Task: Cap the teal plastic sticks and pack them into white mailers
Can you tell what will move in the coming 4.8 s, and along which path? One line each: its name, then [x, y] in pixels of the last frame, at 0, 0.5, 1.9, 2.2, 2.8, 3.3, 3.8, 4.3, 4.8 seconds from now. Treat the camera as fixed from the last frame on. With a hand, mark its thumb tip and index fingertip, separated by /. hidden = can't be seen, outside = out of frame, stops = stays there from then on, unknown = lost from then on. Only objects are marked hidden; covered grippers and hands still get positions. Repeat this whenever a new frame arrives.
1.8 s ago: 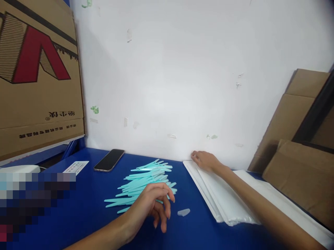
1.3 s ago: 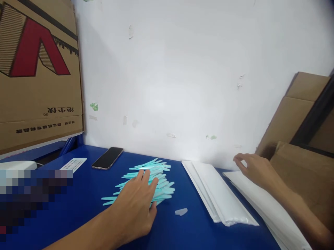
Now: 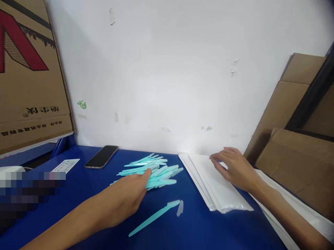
bunch of teal plastic sticks: [151, 181] [147, 173] [149, 173] [150, 174] [156, 183] [159, 187] [161, 190] [163, 192] [160, 190]
small clear plastic cap: [180, 208] [180, 208] [182, 212] [180, 209] [186, 185] [186, 188] [186, 190] [186, 194] [184, 192]
left hand: [143, 187]/[150, 178] [155, 164]/[148, 175] [160, 169]/[150, 181] [163, 173]/[152, 183] [173, 186]/[166, 190] [175, 191]/[171, 189] [178, 196]/[171, 198] [179, 198]/[173, 200] [175, 195]/[174, 188]
right hand: [213, 162]/[210, 160] [207, 173]/[201, 171] [182, 213]/[183, 212] [184, 208]/[185, 212] [199, 192]/[190, 186] [196, 188]/[190, 187] [193, 191]/[190, 191] [191, 196]/[190, 196] [195, 200]/[188, 189]

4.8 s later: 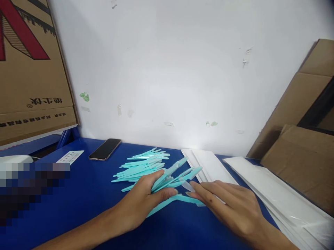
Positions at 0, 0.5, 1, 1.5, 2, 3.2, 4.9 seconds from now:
bunch of teal plastic sticks: [162, 183] [163, 186] [164, 189] [165, 189] [165, 190] [162, 187] [154, 168]
small clear plastic cap: [187, 186] [190, 187] [187, 188] [189, 190] [186, 193] [179, 188] hidden
left hand: [177, 189]/[177, 182] [178, 194]/[175, 180] [181, 195]/[176, 197] [182, 197]/[177, 199] [183, 199]/[176, 201] [180, 193]/[180, 191] [168, 174]/[159, 183]
right hand: [199, 195]/[191, 184] [204, 189]/[195, 185] [205, 189]/[185, 188] [203, 188]/[192, 188] [204, 190]/[189, 191] [206, 200]/[191, 184] [161, 150]/[160, 140]

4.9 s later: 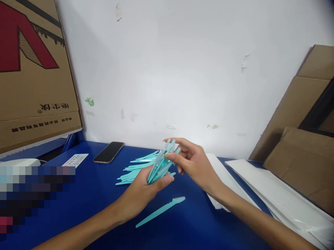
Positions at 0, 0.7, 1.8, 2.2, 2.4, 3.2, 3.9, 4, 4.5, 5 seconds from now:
bunch of teal plastic sticks: [158, 170] [141, 168] [162, 193] [166, 197] [166, 197] [168, 202] stops
left hand: [171, 177]/[163, 185] [163, 179]/[162, 173] [178, 183]/[172, 200] [180, 184]/[179, 216] [181, 182]/[180, 216] [177, 184]/[177, 226] [178, 186]/[181, 224] [178, 186]/[181, 225] [179, 188]/[183, 228] [177, 190]/[183, 221]
right hand: [165, 154]/[163, 144] [138, 164]/[122, 157] [178, 183]/[170, 187] [180, 184]/[178, 198] [179, 184]/[178, 198] [178, 187]/[178, 196] [179, 186]/[177, 194] [180, 187]/[177, 197] [179, 187]/[178, 196] [178, 189]/[176, 198]

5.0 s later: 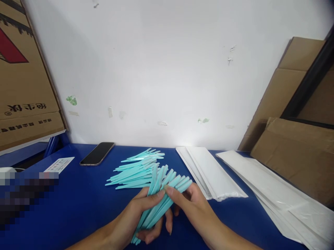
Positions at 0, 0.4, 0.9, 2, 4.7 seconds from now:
bunch of teal plastic sticks: [158, 200] [159, 198] [148, 183] [144, 172] [145, 168]
white bubble mailer: [268, 183] [268, 183] [268, 183] [256, 188] [217, 201]
left hand: [166, 187]/[173, 217] [168, 190]/[169, 210] [167, 187]/[155, 194] [161, 177]/[142, 188] [133, 169]/[137, 167]
right hand: [167, 186]/[166, 194] [167, 188]/[165, 194] [220, 138]/[220, 139] [218, 161]/[229, 159] [189, 165]/[171, 189]

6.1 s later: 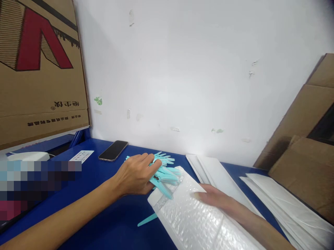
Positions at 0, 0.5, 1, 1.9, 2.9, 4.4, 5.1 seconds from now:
bunch of teal plastic sticks: [159, 177] [163, 177] [162, 176] [163, 177] [163, 185] [164, 180] [165, 179]
left hand: [155, 171]/[155, 168] [154, 165]/[161, 164] [155, 162]/[161, 162] [155, 165]/[162, 164] [158, 170]/[165, 171] [157, 168]/[163, 167] [156, 168]/[162, 166]
right hand: [195, 194]/[182, 198] [190, 202]/[186, 206] [190, 202]/[188, 207] [189, 192]/[182, 200] [189, 190]/[188, 201] [193, 187]/[197, 201] [192, 186]/[194, 200]

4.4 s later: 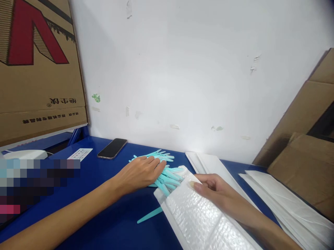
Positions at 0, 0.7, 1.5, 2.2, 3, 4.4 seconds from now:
bunch of teal plastic sticks: [164, 178] [164, 177] [165, 178] [165, 184] [164, 186] [164, 208]
white bubble mailer: [204, 220] [204, 220] [205, 221] [206, 223] [204, 222] [184, 234]
left hand: [157, 165]/[162, 164] [156, 165]/[162, 163] [154, 167]/[163, 163] [156, 171]/[160, 174] [151, 180]/[155, 179] [168, 186]/[187, 191]
right hand: [193, 184]/[197, 198] [192, 184]/[194, 197] [192, 180]/[193, 196] [192, 183]/[190, 197] [189, 182]/[178, 183] [172, 214]/[174, 198]

